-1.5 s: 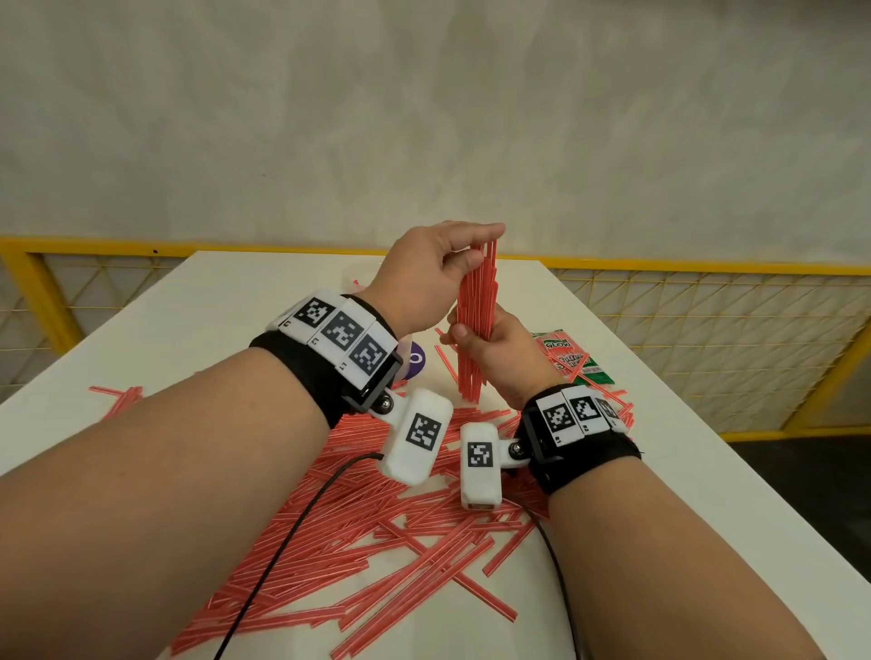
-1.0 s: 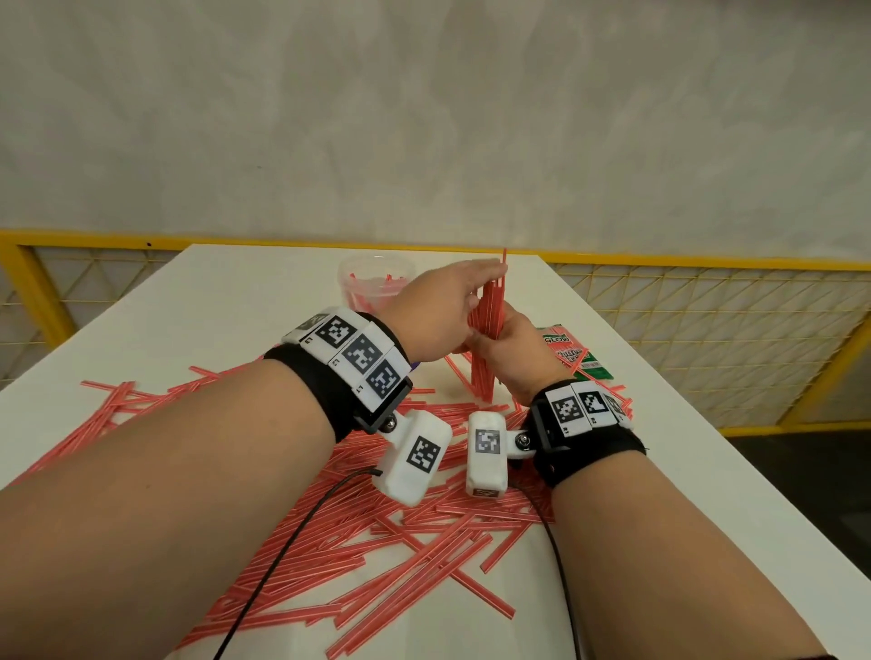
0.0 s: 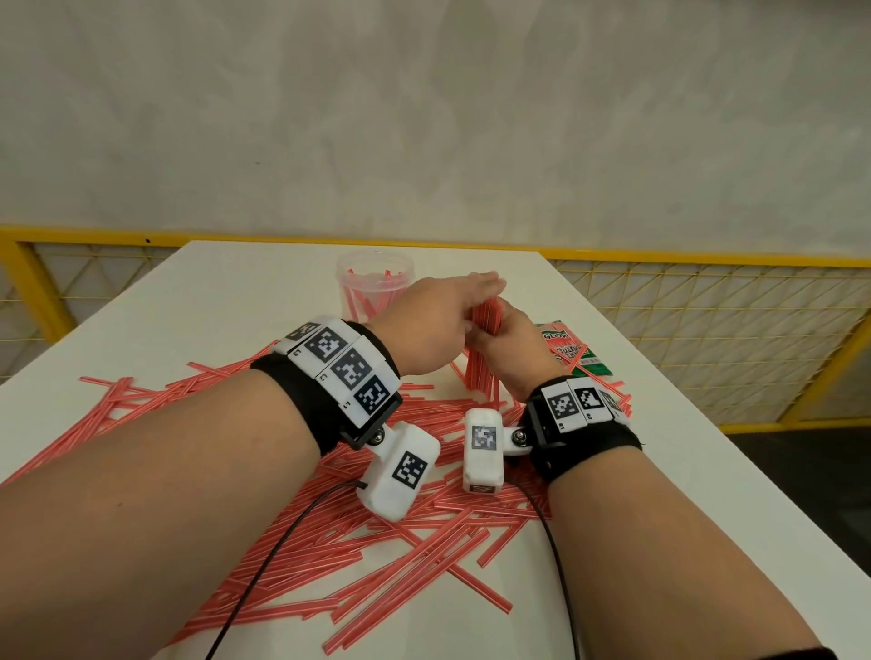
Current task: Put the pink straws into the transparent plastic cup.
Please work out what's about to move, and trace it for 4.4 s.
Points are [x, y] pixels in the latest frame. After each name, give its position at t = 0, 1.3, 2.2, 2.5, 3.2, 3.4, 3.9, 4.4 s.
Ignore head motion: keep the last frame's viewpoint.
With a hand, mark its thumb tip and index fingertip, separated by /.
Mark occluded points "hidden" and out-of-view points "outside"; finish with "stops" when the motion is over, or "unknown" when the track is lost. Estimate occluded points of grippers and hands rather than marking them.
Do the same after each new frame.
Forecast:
bunch of pink straws: [483, 347] [331, 256] [324, 256] [296, 261] [314, 263] [320, 264] stops
left hand: [455, 310]/[501, 278] [356, 259]/[360, 273] [341, 242]/[355, 258] [312, 247]/[320, 267] [325, 247]/[336, 268] [332, 251]/[344, 271] [345, 255]/[357, 261] [339, 256]/[352, 264]
right hand: [462, 321]/[462, 311] [362, 222]/[365, 195] [378, 220]/[379, 202] [438, 183]/[449, 164] [395, 234]/[384, 229] [374, 217]/[368, 204] [352, 238]/[359, 211] [365, 232]/[365, 203]

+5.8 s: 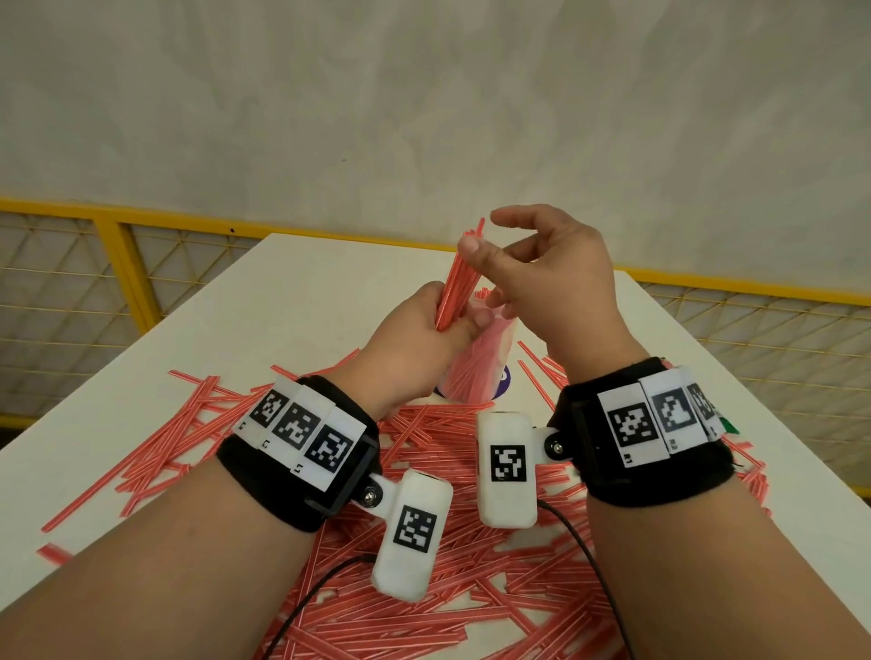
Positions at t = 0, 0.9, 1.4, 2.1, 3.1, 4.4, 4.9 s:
bunch of pink straws: [456, 297] [441, 276] [440, 274] [424, 279] [449, 279] [445, 275] [425, 275]
left hand: [486, 303]/[474, 308] [457, 262]/[465, 286] [454, 261]/[466, 279] [436, 261]/[441, 294] [457, 275]/[463, 291] [457, 269]/[467, 282] [431, 266]/[444, 292]
right hand: [464, 230]/[491, 214] [475, 255]/[486, 225] [471, 251]/[481, 229] [559, 213]/[579, 190] [466, 251]/[476, 229] [468, 252]/[472, 221] [568, 198]/[592, 166]

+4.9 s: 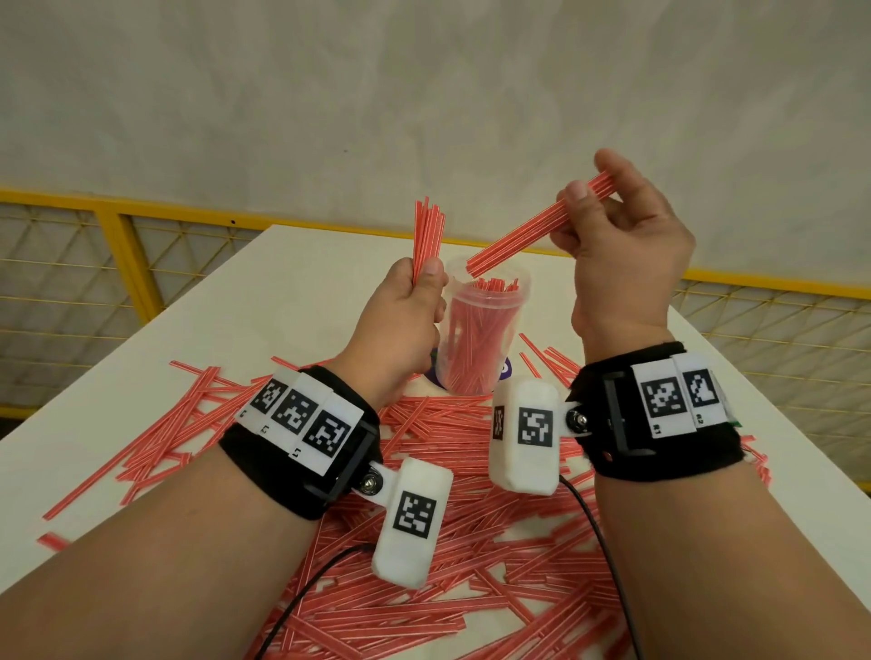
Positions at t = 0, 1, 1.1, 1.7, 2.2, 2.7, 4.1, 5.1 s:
bunch of pink straws: [426, 265] [457, 267] [457, 267] [450, 273] [437, 269] [435, 269] [460, 274] [468, 275]
left hand: [432, 256]/[445, 283] [456, 262]/[479, 293] [456, 261]/[481, 293] [448, 260]/[470, 274] [441, 261]/[456, 285] [437, 264]/[455, 288] [459, 264]/[482, 303] [461, 263]/[488, 300]
right hand: [572, 187]/[597, 153] [473, 234]/[483, 207] [470, 244]/[479, 210] [487, 232]/[494, 208] [499, 226]/[507, 199] [566, 198]/[583, 163] [489, 231]/[497, 202] [489, 232]/[493, 216]

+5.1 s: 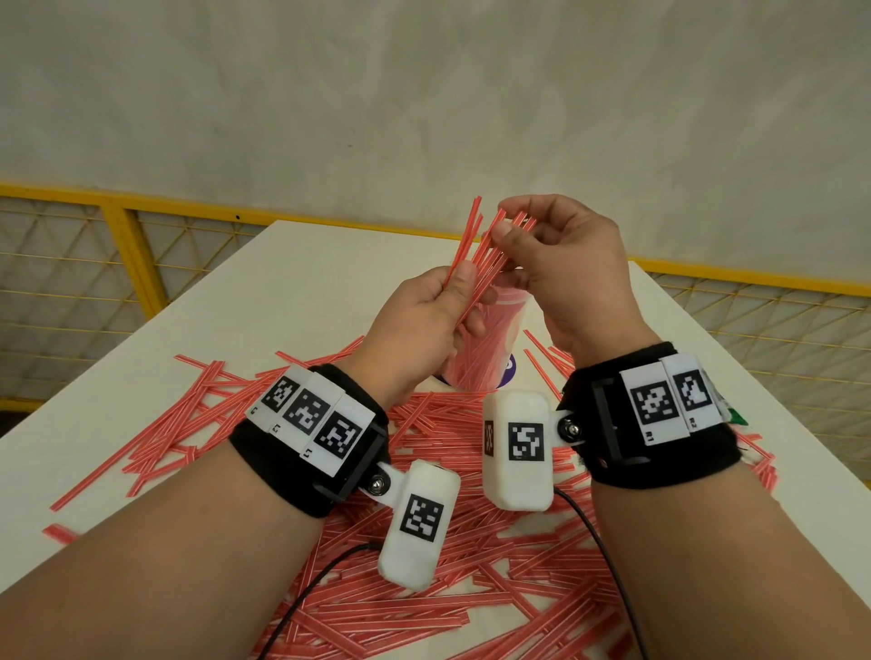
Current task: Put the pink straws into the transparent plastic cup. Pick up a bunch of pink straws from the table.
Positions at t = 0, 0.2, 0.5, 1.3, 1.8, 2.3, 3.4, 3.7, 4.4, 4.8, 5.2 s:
bunch of pink straws: [474, 269] [472, 270] [472, 270] [439, 262] [459, 266] [468, 274] [487, 347] stops
left hand: [467, 257]/[493, 295] [465, 260]/[489, 294] [464, 258]/[490, 295] [446, 261]/[472, 297] [479, 281]/[485, 311] [490, 317]/[481, 295] [456, 330]/[466, 251] [447, 303]/[453, 278] [419, 475]/[431, 401] [450, 446]/[437, 399] [453, 442]/[446, 397]
right hand: [495, 227]/[499, 211] [495, 224]/[497, 200] [486, 235]/[489, 205] [519, 225]/[518, 188] [502, 208]/[490, 175] [472, 238]/[469, 227] [521, 260]/[505, 250] [511, 312]/[513, 307] [479, 474]/[449, 386] [487, 458]/[459, 404] [486, 456]/[462, 411]

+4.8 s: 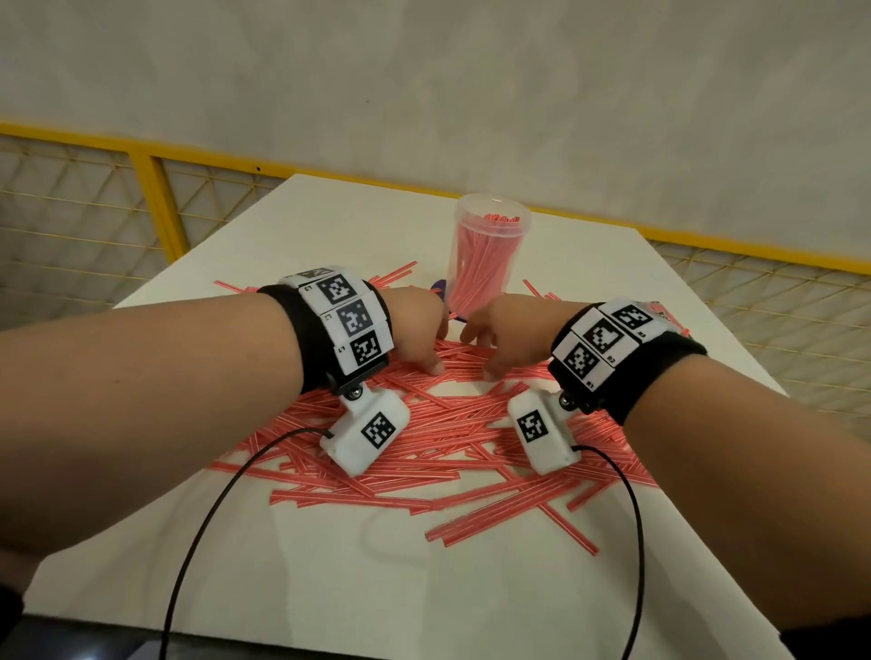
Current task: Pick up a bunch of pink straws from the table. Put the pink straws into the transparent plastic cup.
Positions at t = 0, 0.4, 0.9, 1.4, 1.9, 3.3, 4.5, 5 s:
bunch of pink straws: [459, 361] [463, 360] [462, 346] [473, 329] [479, 314] [564, 244] [546, 312] [554, 309]
left hand: [451, 363]/[442, 328] [454, 360]/[449, 327] [432, 366]/[440, 319] [440, 344]/[446, 305] [459, 348]/[469, 290] [557, 208]/[599, 112] [525, 270]/[582, 231] [525, 273]/[566, 230]
right hand: [483, 374]/[461, 333] [482, 374]/[463, 339] [491, 353]/[476, 346] [521, 331]/[494, 326] [516, 325]/[500, 326] [538, 258]/[542, 211] [522, 289]/[522, 269] [538, 282]/[537, 267]

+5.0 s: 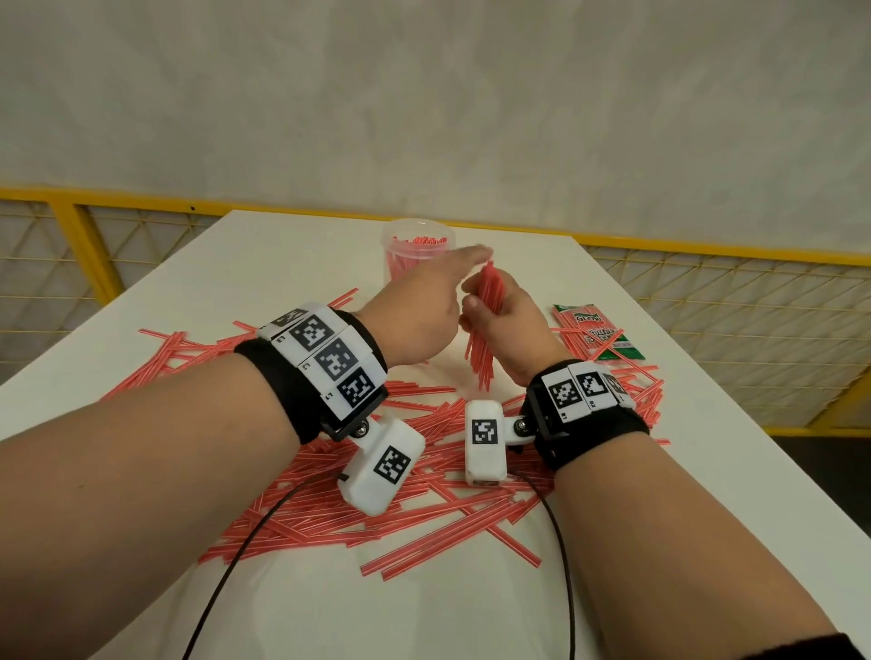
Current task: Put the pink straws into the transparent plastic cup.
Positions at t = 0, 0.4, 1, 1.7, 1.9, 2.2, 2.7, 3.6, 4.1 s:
bunch of pink straws: [485, 324] [484, 305] [430, 320] [397, 327] [396, 329] [396, 330] [391, 330] [392, 332] [382, 314]
small bunch of pink straws: hidden hidden [506, 336] [506, 336] [506, 336] [506, 336] [456, 334] [463, 331] [451, 275]
left hand: [449, 293]/[484, 248] [475, 342]/[443, 332] [450, 322]/[453, 329] [419, 326]/[428, 329] [416, 327]/[425, 332] [416, 323]/[427, 330] [411, 321]/[422, 328] [412, 321]/[425, 330] [403, 304]/[413, 307]
right hand: [467, 299]/[462, 285] [483, 256]/[471, 272] [515, 232]/[502, 250] [587, 362]/[606, 354] [578, 368]/[598, 351] [555, 340]/[558, 331] [466, 358]/[496, 331] [489, 346]/[500, 334] [487, 286]/[497, 270]

